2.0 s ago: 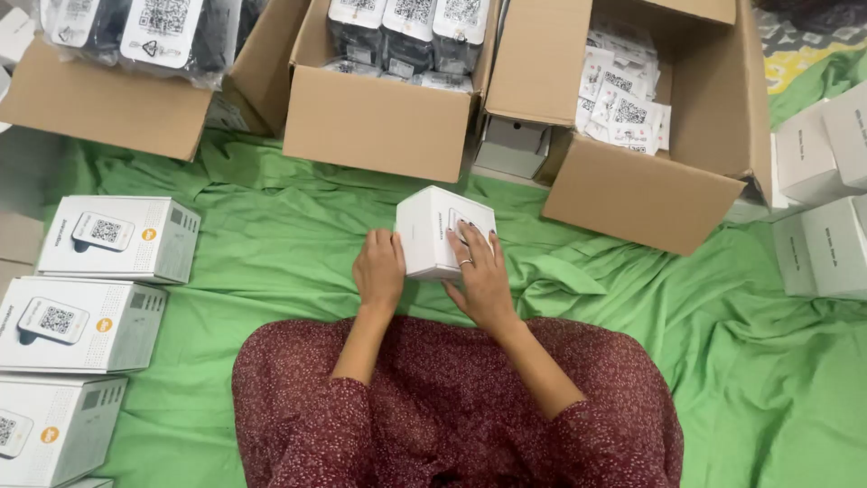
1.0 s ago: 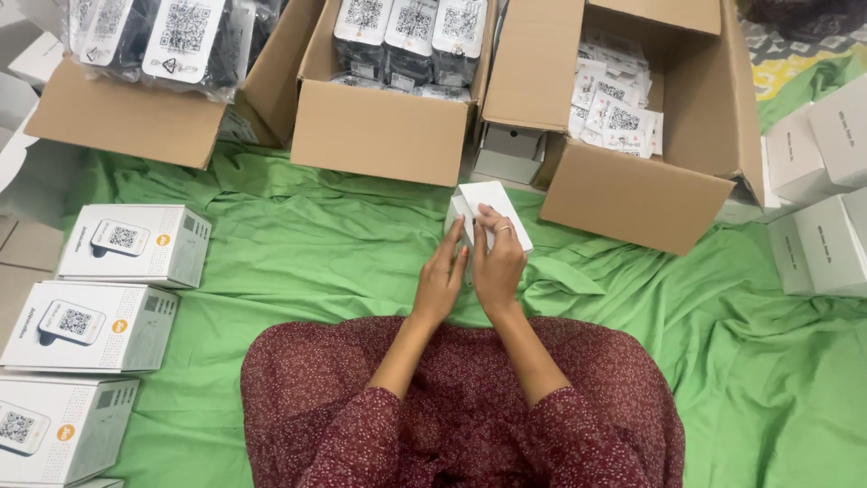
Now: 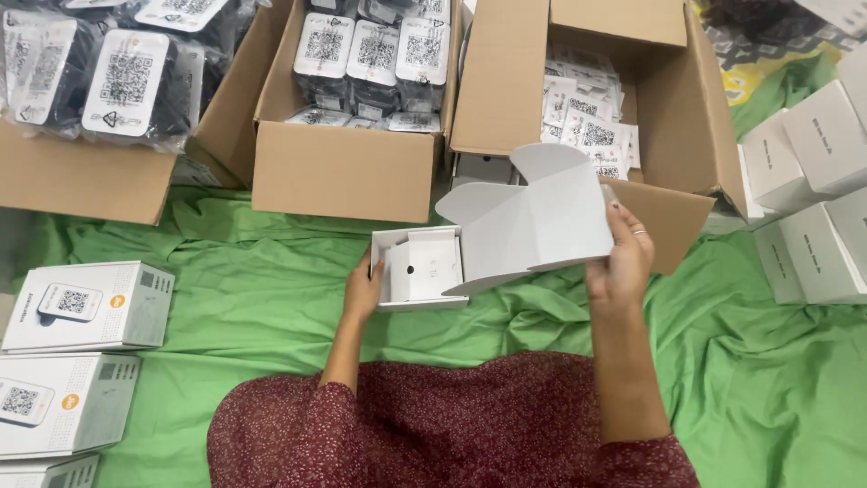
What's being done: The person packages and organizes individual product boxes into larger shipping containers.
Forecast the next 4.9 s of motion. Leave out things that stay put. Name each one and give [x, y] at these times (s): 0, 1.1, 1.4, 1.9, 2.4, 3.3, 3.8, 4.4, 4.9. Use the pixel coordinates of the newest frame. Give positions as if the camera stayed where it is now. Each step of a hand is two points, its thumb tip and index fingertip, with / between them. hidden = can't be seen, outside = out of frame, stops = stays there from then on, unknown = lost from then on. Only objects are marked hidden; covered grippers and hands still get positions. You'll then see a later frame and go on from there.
white product box with hinged lid: [423, 267] [444, 267] [446, 266] [449, 263] [443, 316] stops
plastic-wrapped QR code speaker device: [415, 123] [415, 123] [415, 123] [415, 123] [415, 123] [403, 171] stops
left hand: [381, 260]/[374, 241] [458, 281]/[420, 248] [455, 275]/[432, 243] [454, 254]/[438, 251] [396, 180]/[365, 135] [403, 179]/[383, 169] [413, 180]/[400, 185] [404, 178]/[401, 189] [394, 157]/[394, 179]
right hand: [616, 208]/[616, 207] [484, 298]/[496, 249] [486, 316]/[495, 249] [486, 241]/[500, 222] [418, 183]/[411, 125] [417, 176]/[412, 163] [409, 169]/[406, 160] [411, 165]/[400, 155] [412, 167]/[410, 134]

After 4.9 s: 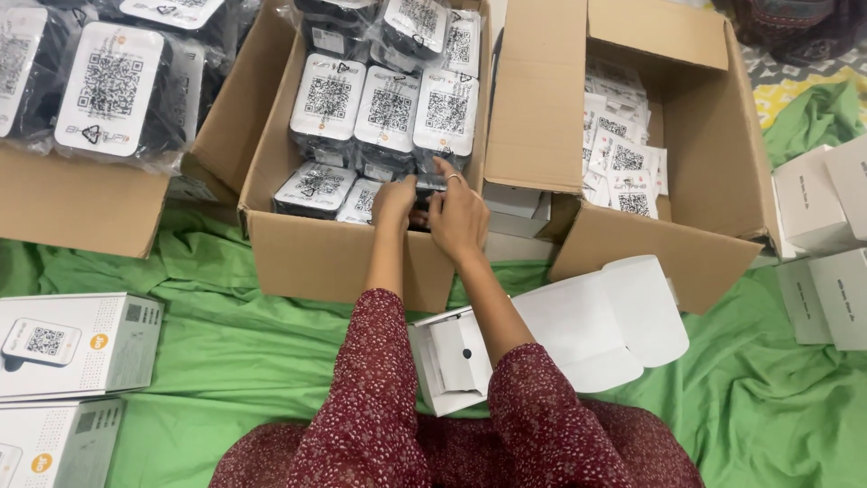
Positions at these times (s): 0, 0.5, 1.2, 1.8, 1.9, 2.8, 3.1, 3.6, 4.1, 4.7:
plastic-wrapped QR code speaker device: [428, 194] [426, 193] [424, 196] [438, 188] [438, 188] [439, 188] [441, 188] [441, 182] [426, 183] [493, 326]
left hand: [411, 175]/[409, 198] [416, 176]/[413, 190] [412, 172]/[408, 175] [430, 179]/[432, 172] [428, 172]/[428, 164] [437, 181]/[435, 156] [437, 180]/[444, 142] [436, 160]/[441, 137] [423, 208]/[432, 159] [463, 394]/[463, 357]
right hand: [437, 194]/[438, 158] [435, 196]/[435, 168] [440, 195]/[439, 166] [448, 191]/[441, 172] [449, 190]/[442, 170] [446, 191]/[442, 175] [446, 190]/[448, 169] [448, 188]/[451, 162] [499, 196]/[493, 177] [497, 322]/[492, 303]

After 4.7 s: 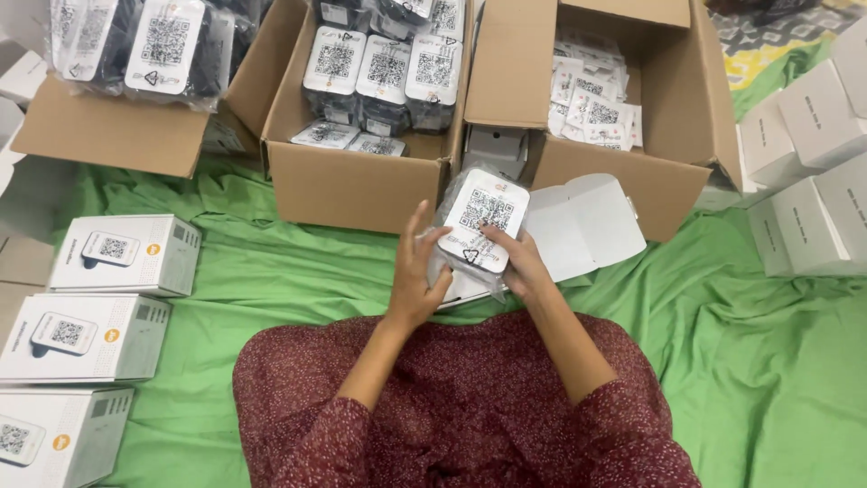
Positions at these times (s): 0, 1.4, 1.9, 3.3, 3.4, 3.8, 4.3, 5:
plastic-wrapped QR code speaker device: [482, 224] [446, 261] [452, 250] [459, 263] [460, 265] [464, 265] [466, 268] [459, 270]
left hand: [457, 272]/[454, 234] [427, 264]/[390, 245] [463, 268]/[416, 198] [467, 212]/[441, 195] [467, 214]/[443, 208] [466, 231]/[440, 213] [471, 248]/[455, 236] [459, 263]/[452, 236]
right hand: [487, 230]/[485, 221] [477, 245]/[493, 229] [476, 206]/[471, 202] [480, 217]/[474, 221] [481, 217]/[478, 219] [487, 215]/[487, 217] [498, 215]/[493, 215] [462, 278]/[461, 220]

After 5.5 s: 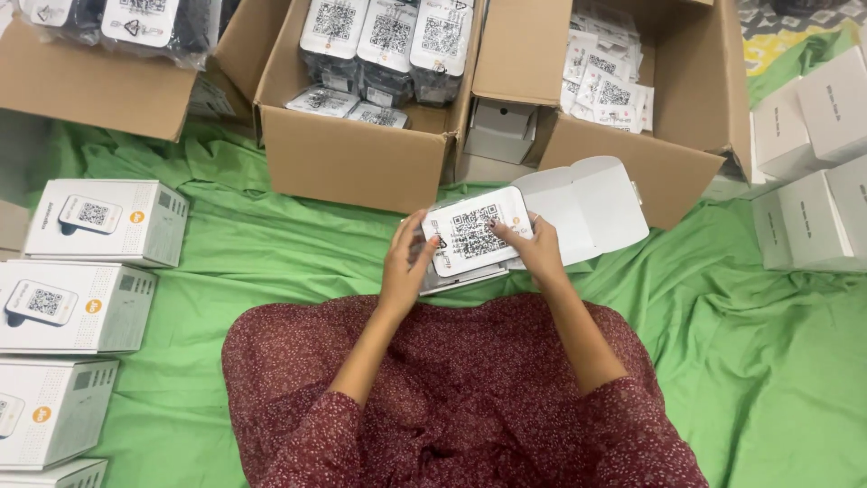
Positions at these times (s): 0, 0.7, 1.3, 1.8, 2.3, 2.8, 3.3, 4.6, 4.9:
white product box with hinged lid: [469, 266] [469, 266] [450, 248] [454, 245] [448, 242] [456, 236] stops
plastic-wrapped QR code speaker device: [475, 232] [455, 241] [449, 245] [451, 241] [447, 238] [453, 233] stops
left hand: [437, 238]/[415, 209] [454, 278]/[405, 212] [459, 284]/[405, 225] [449, 262]/[406, 218] [447, 295]/[420, 215] [427, 300]/[442, 208] [456, 237]/[443, 207] [457, 227]/[443, 203] [456, 229]/[455, 199]
right hand: [492, 231]/[501, 218] [483, 227]/[502, 219] [473, 243]/[494, 222] [459, 248]/[456, 214] [447, 250]/[444, 216] [449, 242]/[457, 209] [455, 243]/[469, 209] [460, 229]/[473, 207] [461, 228]/[473, 197]

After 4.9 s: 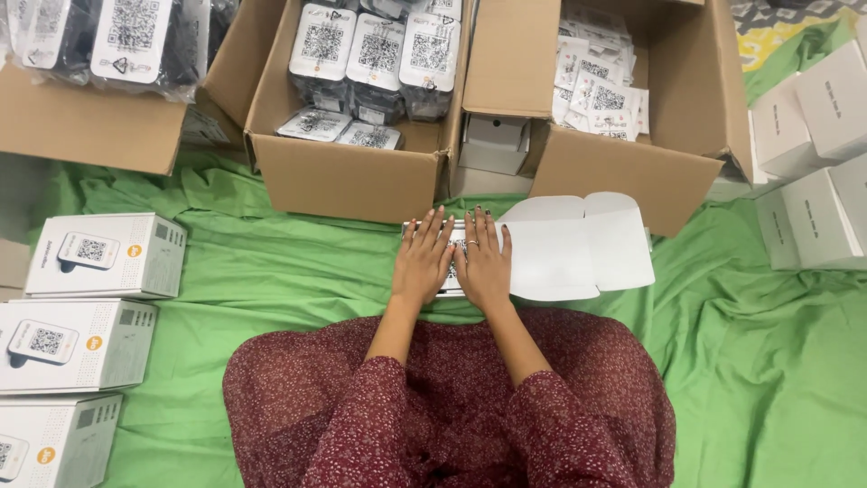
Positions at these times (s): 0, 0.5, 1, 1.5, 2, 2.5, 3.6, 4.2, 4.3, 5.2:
white QR code card packet: hidden hidden hidden hidden [569, 165] [579, 156] [601, 116] [448, 265] stops
left hand: [453, 248]/[451, 217] [475, 223]/[471, 204] [584, 168]/[570, 157] [555, 186]/[546, 160] [561, 170]/[546, 154] [578, 104]/[570, 107] [568, 107]/[566, 96] [422, 264]/[409, 233] [422, 274]/[415, 243] [443, 284]/[438, 253]
right hand: [457, 246]/[469, 214] [478, 222]/[478, 206] [596, 166]/[604, 177] [571, 186]/[587, 184] [572, 186]/[587, 186] [574, 177]/[599, 153] [626, 137]/[620, 104] [472, 285]/[450, 256] [443, 305]/[443, 257] [606, 239]/[660, 207]

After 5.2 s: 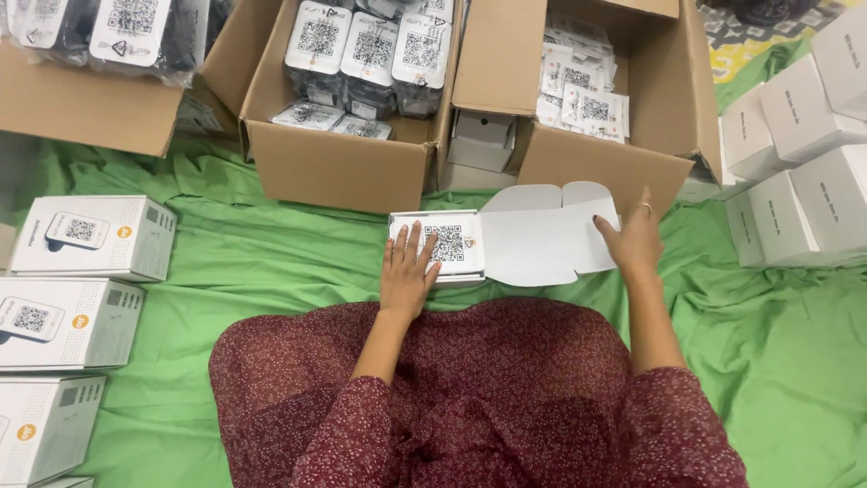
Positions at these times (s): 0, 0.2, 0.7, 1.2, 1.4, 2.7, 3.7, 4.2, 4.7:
white product box with hinged lid: [438, 248] [439, 249] [431, 249] [454, 249] [484, 239] [472, 235] [466, 228] [480, 232] [480, 235]
white QR code card packet: [442, 243] [441, 244] [406, 246] [430, 240] hidden hidden hidden hidden hidden
left hand: [439, 264]/[434, 233] [439, 264]/[434, 232] [361, 255]/[367, 220] [456, 263]/[400, 253] [457, 225]/[434, 207] [448, 235]/[432, 216] [433, 195]/[428, 187] [448, 211]/[448, 207] [446, 228]/[434, 196]
right hand: [597, 220]/[648, 190] [609, 225]/[628, 202] [521, 172]/[493, 163] [513, 216]/[486, 236] [534, 245]/[520, 253] [498, 255]/[508, 239] [488, 199]/[499, 198] [525, 219]/[525, 208] [534, 232]/[533, 190]

